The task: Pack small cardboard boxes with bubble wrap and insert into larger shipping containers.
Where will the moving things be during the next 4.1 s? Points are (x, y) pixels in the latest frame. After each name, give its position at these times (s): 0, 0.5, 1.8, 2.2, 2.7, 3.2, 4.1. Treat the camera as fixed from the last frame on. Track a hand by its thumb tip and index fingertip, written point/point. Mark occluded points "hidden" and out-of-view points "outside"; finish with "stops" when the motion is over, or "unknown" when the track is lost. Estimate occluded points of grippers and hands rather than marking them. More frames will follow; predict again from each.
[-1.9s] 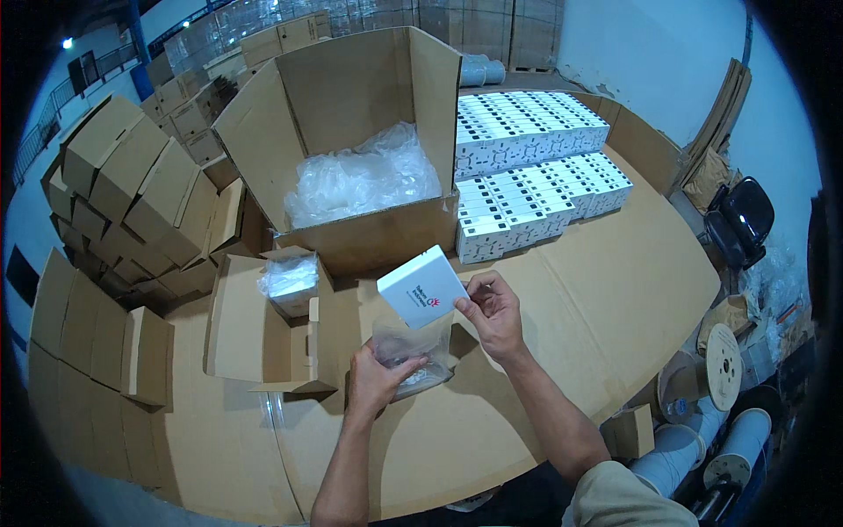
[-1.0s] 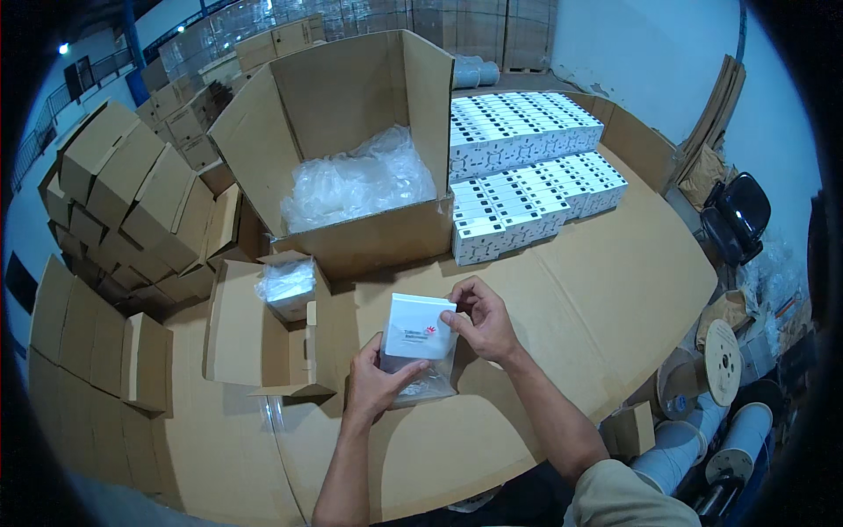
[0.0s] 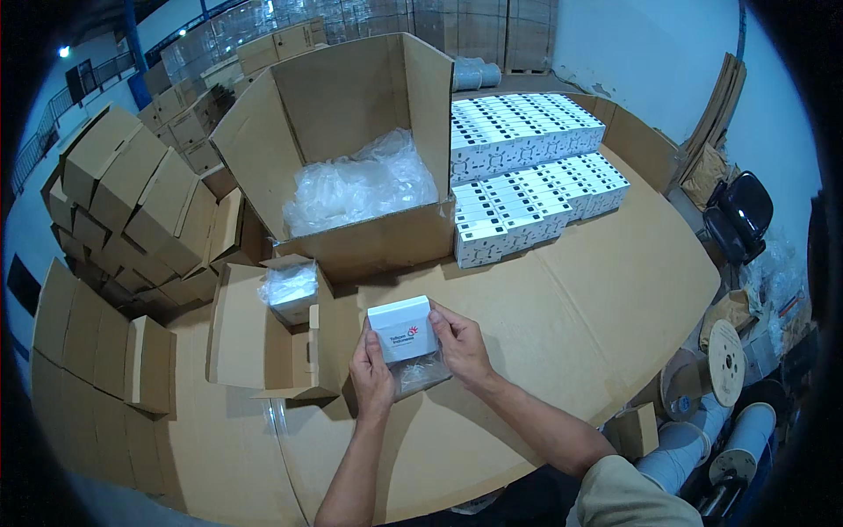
small white box with red logo: (403, 329) (408, 328) (412, 339) (408, 340) (415, 333) stops
clear plastic bag: (408, 350) (412, 346) (412, 337) stops
left hand: (371, 332)/(373, 317) (373, 335)/(364, 304) (373, 332)/(373, 301) (357, 332)/(364, 300) (374, 330)/(366, 296) (399, 336)/(401, 330) (393, 326)/(384, 337)
right hand: (427, 316)/(418, 303) (440, 312)/(434, 291) (444, 311)/(441, 312) (434, 324)/(437, 307) (423, 342)/(422, 306) (433, 331)/(425, 322) (434, 344)/(422, 331)

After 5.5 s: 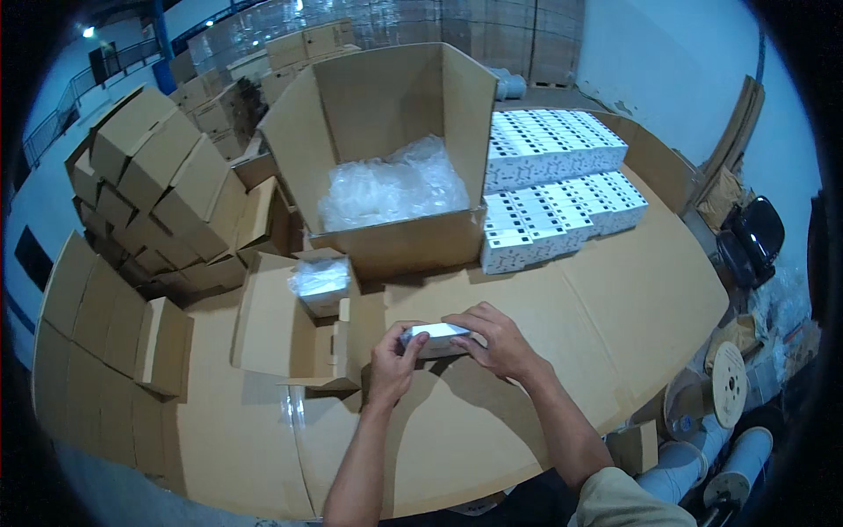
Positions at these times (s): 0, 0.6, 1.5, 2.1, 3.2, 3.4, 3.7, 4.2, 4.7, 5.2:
small white box with red logo: (436, 340) (377, 279) (321, 286) (323, 304) stops
clear plastic bag: (433, 340) (371, 280) (316, 286) (319, 300) stops
small white box with red logo: hidden hidden hidden hidden (586, 232) (586, 232) (584, 232) (577, 250) (538, 288) (439, 314)
left hand: (424, 334)/(423, 327) (432, 440)/(404, 406) unknown
right hand: (456, 341)/(450, 321) (411, 285)/(407, 267) (352, 283)/(337, 268) (339, 302)/(337, 296) (582, 278)/(584, 247) (575, 264)/(582, 224) (572, 263)/(578, 226) (586, 264)/(584, 247) (546, 299)/(548, 284) (458, 335)/(454, 314)

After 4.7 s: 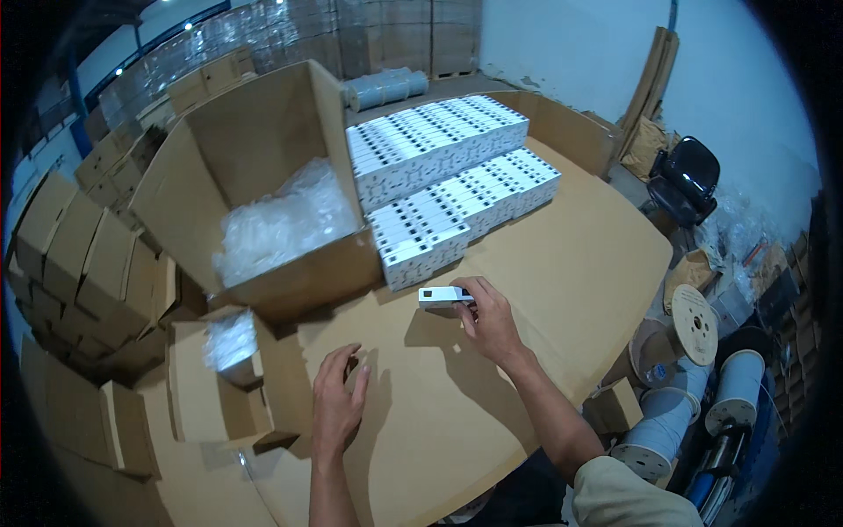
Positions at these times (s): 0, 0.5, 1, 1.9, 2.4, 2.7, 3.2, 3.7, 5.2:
small white box with red logo: (445, 298) (345, 350) stops
clear plastic bag: hidden hidden hidden hidden hidden (261, 220) (259, 158) (328, 323) (364, 388)
left hand: (364, 368)/(354, 348) (332, 356)/(330, 353) (339, 370)/(328, 352) (339, 408)/(304, 370) (278, 214)/(264, 211) (275, 215)/(262, 220) (236, 162)/(235, 164) (291, 344)/(292, 337) (328, 391)/(338, 397)
right hand: (461, 304)/(459, 288) (375, 363)/(364, 344) (380, 350)/(379, 323) (402, 363)/(390, 339) (400, 366)/(389, 342) (396, 368)/(386, 344) (397, 361)/(388, 339) (394, 347)/(386, 324) (402, 351)/(392, 351)

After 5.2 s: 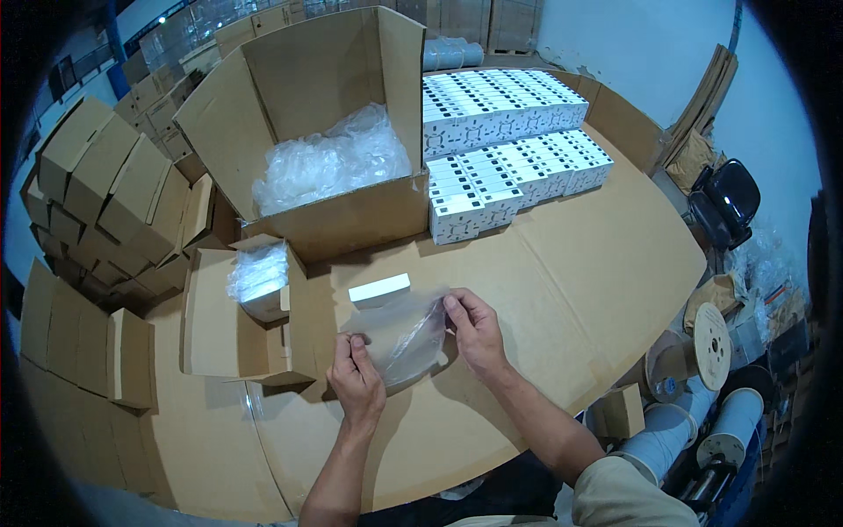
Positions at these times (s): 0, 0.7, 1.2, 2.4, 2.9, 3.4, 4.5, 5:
small white box with red logo: (381, 294) (381, 294) (381, 294) (381, 294) (381, 294) (381, 294) (411, 258) (407, 260)
clear plastic bag: (394, 339) (402, 358) (407, 353) (401, 358) (395, 361) (391, 346) stops
left hand: (356, 336)/(364, 344) (372, 334)/(361, 332) (414, 351)/(373, 331) (409, 349)/(372, 326) (413, 354)/(378, 327) (412, 354)/(383, 324) (411, 352)/(374, 320) (408, 353)/(375, 324)
right hand: (440, 305)/(430, 304) (422, 315)/(420, 322) (448, 305)/(451, 294) (425, 347)/(427, 339) (408, 352)/(400, 334) (405, 333)/(395, 322) (437, 272)/(445, 248) (442, 276)/(457, 256)

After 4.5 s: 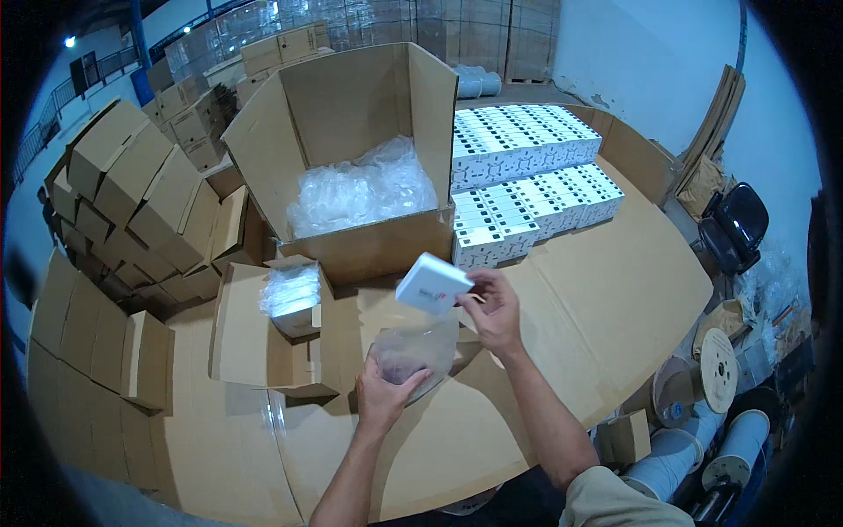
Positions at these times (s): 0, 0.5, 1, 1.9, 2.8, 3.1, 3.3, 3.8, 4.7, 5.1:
small white box with red logo: (433, 285) (431, 286) (430, 312) (421, 347) (402, 347) (400, 347) (400, 349) (402, 340) (409, 348) (409, 346)
clear plastic bag: (415, 354) (414, 360) (416, 359) (422, 375) (405, 357) (400, 350) (396, 344) stops
left hand: (430, 372)/(396, 341) (427, 372)/(396, 345) (428, 372)/(397, 346) (425, 365)/(401, 346) (360, 342)/(371, 330) (354, 339)/(367, 321) (352, 339)/(364, 316) (358, 329)/(365, 309) (389, 335)/(383, 337) (387, 333)/(378, 334)
right hand: (458, 298)/(466, 276) (463, 302)/(477, 284) (462, 312)/(472, 296) (446, 329)/(446, 317) (427, 331)/(430, 327) (431, 328)/(432, 325) (426, 331)/(429, 327) (417, 347)/(415, 314) (429, 331)/(433, 326) (430, 349)/(418, 339)

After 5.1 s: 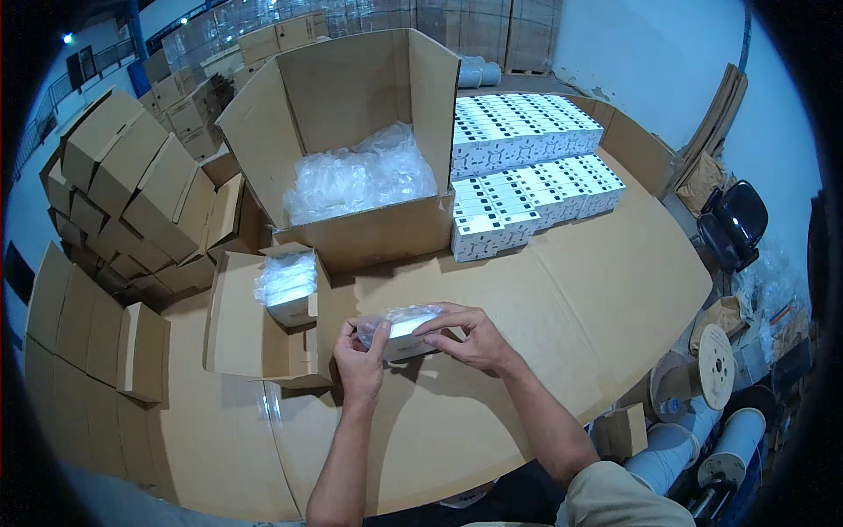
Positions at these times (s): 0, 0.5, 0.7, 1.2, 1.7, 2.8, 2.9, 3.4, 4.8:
small white box with red logo: (408, 336) (412, 337) (416, 336) (411, 336) (405, 332) (295, 288) (296, 297) (290, 308) (284, 314)
clear plastic bag: (400, 331) (400, 335) (412, 336) (406, 338) (402, 334) (287, 286) (289, 293) (287, 305) (281, 308)
left hand: (386, 322)/(377, 323) (384, 324)/(359, 312) (402, 343)/(407, 326) (412, 339)/(399, 320) (409, 357)/(380, 327) (396, 445)/(385, 424) (396, 445)/(385, 423) (398, 444)/(386, 424) (418, 333)/(416, 308)
right hand: (430, 339)/(418, 329) (426, 336)/(418, 318) (426, 336)/(420, 318) (435, 334)/(426, 313) (439, 323)/(430, 308) (335, 285)/(327, 267) (339, 288)/(329, 270) (330, 300)/(313, 287) (531, 283)/(533, 253)

